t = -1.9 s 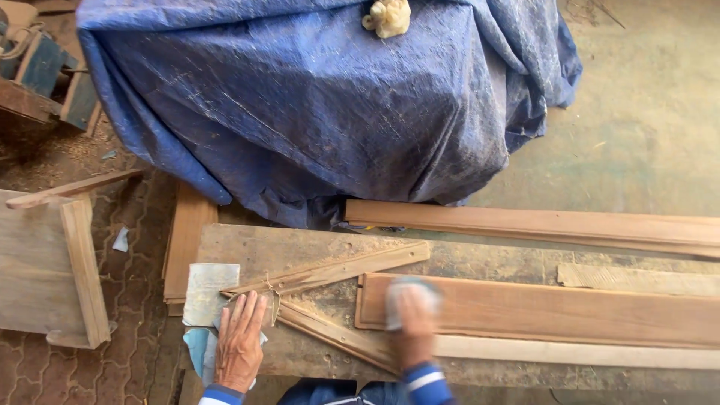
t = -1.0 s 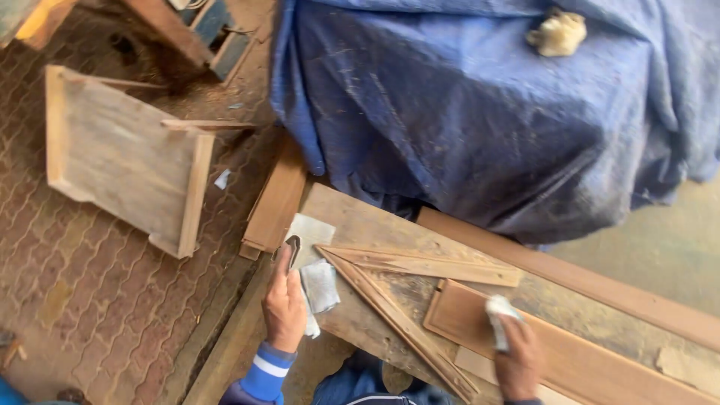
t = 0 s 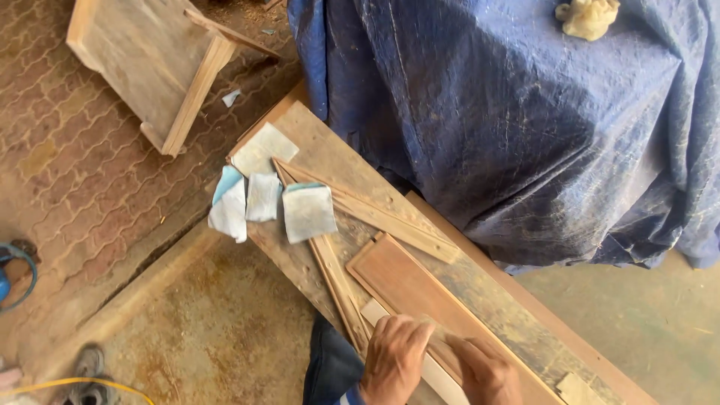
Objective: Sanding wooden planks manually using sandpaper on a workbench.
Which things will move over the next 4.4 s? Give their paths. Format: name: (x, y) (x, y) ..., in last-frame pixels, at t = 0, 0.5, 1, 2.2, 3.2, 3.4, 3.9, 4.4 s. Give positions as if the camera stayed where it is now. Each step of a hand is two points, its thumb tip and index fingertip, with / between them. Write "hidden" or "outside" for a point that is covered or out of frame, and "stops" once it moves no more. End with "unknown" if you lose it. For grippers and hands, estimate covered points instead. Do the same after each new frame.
folded gray-blue sandpaper: (308, 213) (308, 213) (312, 208) (371, 262) (368, 260) (370, 261) (369, 261) (370, 267)
worn brown sandpaper: (441, 337) (475, 337) (449, 315) (457, 345) (394, 289) (456, 340) (442, 326) (423, 306)
left hand: (425, 341)/(430, 319) (395, 326)/(396, 298) (334, 235)/(318, 205) (368, 276)/(377, 260) (364, 274)/(374, 259) (365, 275)/(374, 259) (366, 275)/(375, 260) (376, 285)/(380, 258)
right hand: (453, 348)/(453, 326) (473, 342)/(463, 324) (448, 309)/(436, 296) (455, 353)/(442, 332) (400, 314)/(379, 291) (452, 358)/(438, 337) (441, 344)/(426, 320) (435, 327)/(421, 299)

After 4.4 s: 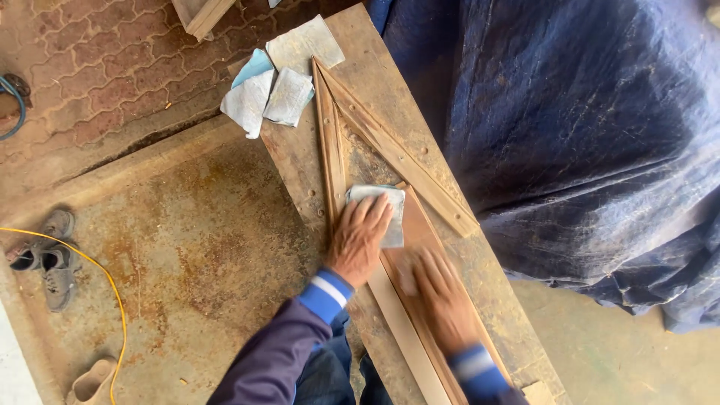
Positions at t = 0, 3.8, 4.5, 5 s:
folded gray-blue sandpaper: (376, 215) hidden hidden (452, 348)
worn brown sandpaper: (416, 271) (411, 236) (446, 269) (486, 327)
right hand: (422, 297)/(417, 264) (425, 250)/(413, 220) (452, 276)/(438, 250) (494, 347)/(486, 316)

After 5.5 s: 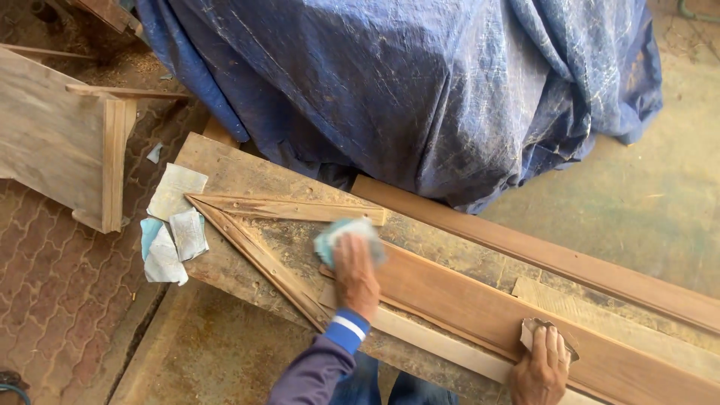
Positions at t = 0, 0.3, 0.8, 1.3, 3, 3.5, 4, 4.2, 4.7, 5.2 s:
folded gray-blue sandpaper: (349, 243) (382, 275) (340, 260) (364, 252) (375, 279) (350, 254) (377, 267) (247, 241) (188, 250) (170, 261)
worn brown sandpaper: (547, 337) (445, 292) (446, 284) (540, 338) hidden hidden (471, 301) (350, 278) (341, 282) (332, 249)
left hand: (364, 267)/(361, 239) (379, 293)/(392, 268) (338, 282)/(344, 252) (373, 271)/(371, 242) (398, 289)/(387, 275) (369, 276)/(370, 249) (362, 284)/(366, 291) (240, 252)/(259, 252) (172, 256)/(193, 251) (153, 275)/(173, 279)
right hand: (532, 348)/(539, 328) (448, 305)/(449, 280) (453, 299)/(451, 273) (533, 347)/(534, 323) unknown

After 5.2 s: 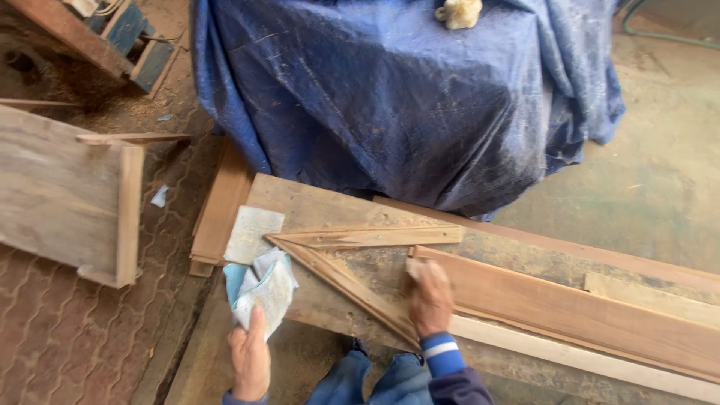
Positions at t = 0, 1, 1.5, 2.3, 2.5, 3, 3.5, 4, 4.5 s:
wide reddish wooden plank: (579, 317) (660, 342) (592, 345) (513, 349) (499, 343) (489, 341) (503, 342) (527, 343) (548, 349)
folded gray-blue sandpaper: (266, 299) (544, 363) outside (412, 362) (419, 366) (394, 369) (380, 368) (372, 364) (371, 360)
worn brown sandpaper: (420, 270) (296, 264) stops
left hand: (254, 316)/(268, 317) (396, 269)/(379, 258) (352, 279)/(350, 275) (357, 321)/(342, 325) (360, 321)/(347, 325) (361, 319)/(345, 329) (364, 317)/(346, 328) (371, 315)/(354, 323) (370, 313)/(353, 324)
right hand: (427, 284)/(425, 269) (550, 367)/(549, 353) outside/(631, 395) (427, 362)/(417, 348) (430, 370)/(424, 360) (416, 380)/(399, 358) (398, 375)/(391, 359) (397, 368)/(391, 358) (394, 366)/(387, 356)

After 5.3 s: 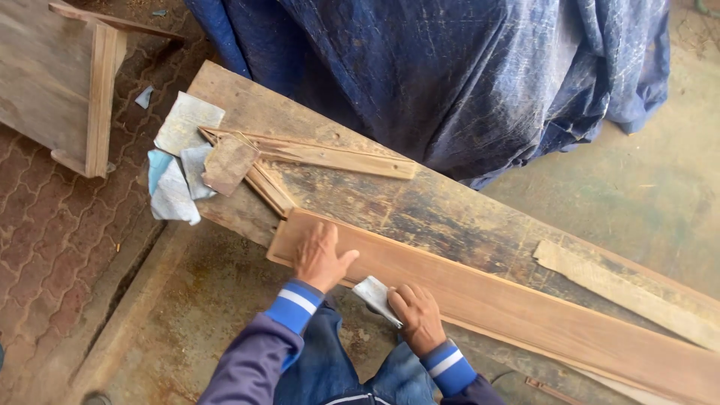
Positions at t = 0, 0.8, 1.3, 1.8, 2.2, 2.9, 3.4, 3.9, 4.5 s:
folded gray-blue sandpaper: (377, 298) (490, 340) (454, 327) (458, 328) (567, 366) (504, 334) (298, 268) (523, 346) (579, 365)
left hand: (357, 254)/(334, 226) (359, 261)/(341, 254) (363, 272)/(341, 256) (361, 271)/(339, 254) (371, 276)/(357, 261) (312, 238)/(289, 223) (307, 236)/(284, 224) (374, 260)/(368, 258) (559, 336)/(542, 286)
right hand: (402, 311)/(396, 296) (510, 355)/(504, 335) (481, 343)/(476, 327) (490, 344)/(485, 330) (578, 379)/(577, 364) (509, 340)/(503, 325) (315, 273)/(313, 267) (550, 368)/(544, 349) (609, 387)/(611, 374)

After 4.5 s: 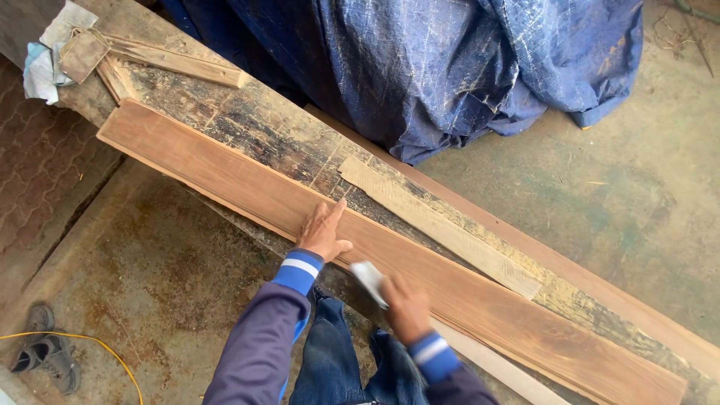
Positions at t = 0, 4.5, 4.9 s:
wide reddish wooden plank: (405, 266) (405, 266) (212, 128)
folded gray-blue sandpaper: (369, 281) (282, 180) (192, 149)
left hand: (349, 248)/(343, 200) (146, 140)/(142, 136) (124, 88)/(114, 82)
right hand: (396, 308)/(392, 290) (282, 212)/(289, 207) (194, 150)/(198, 136)

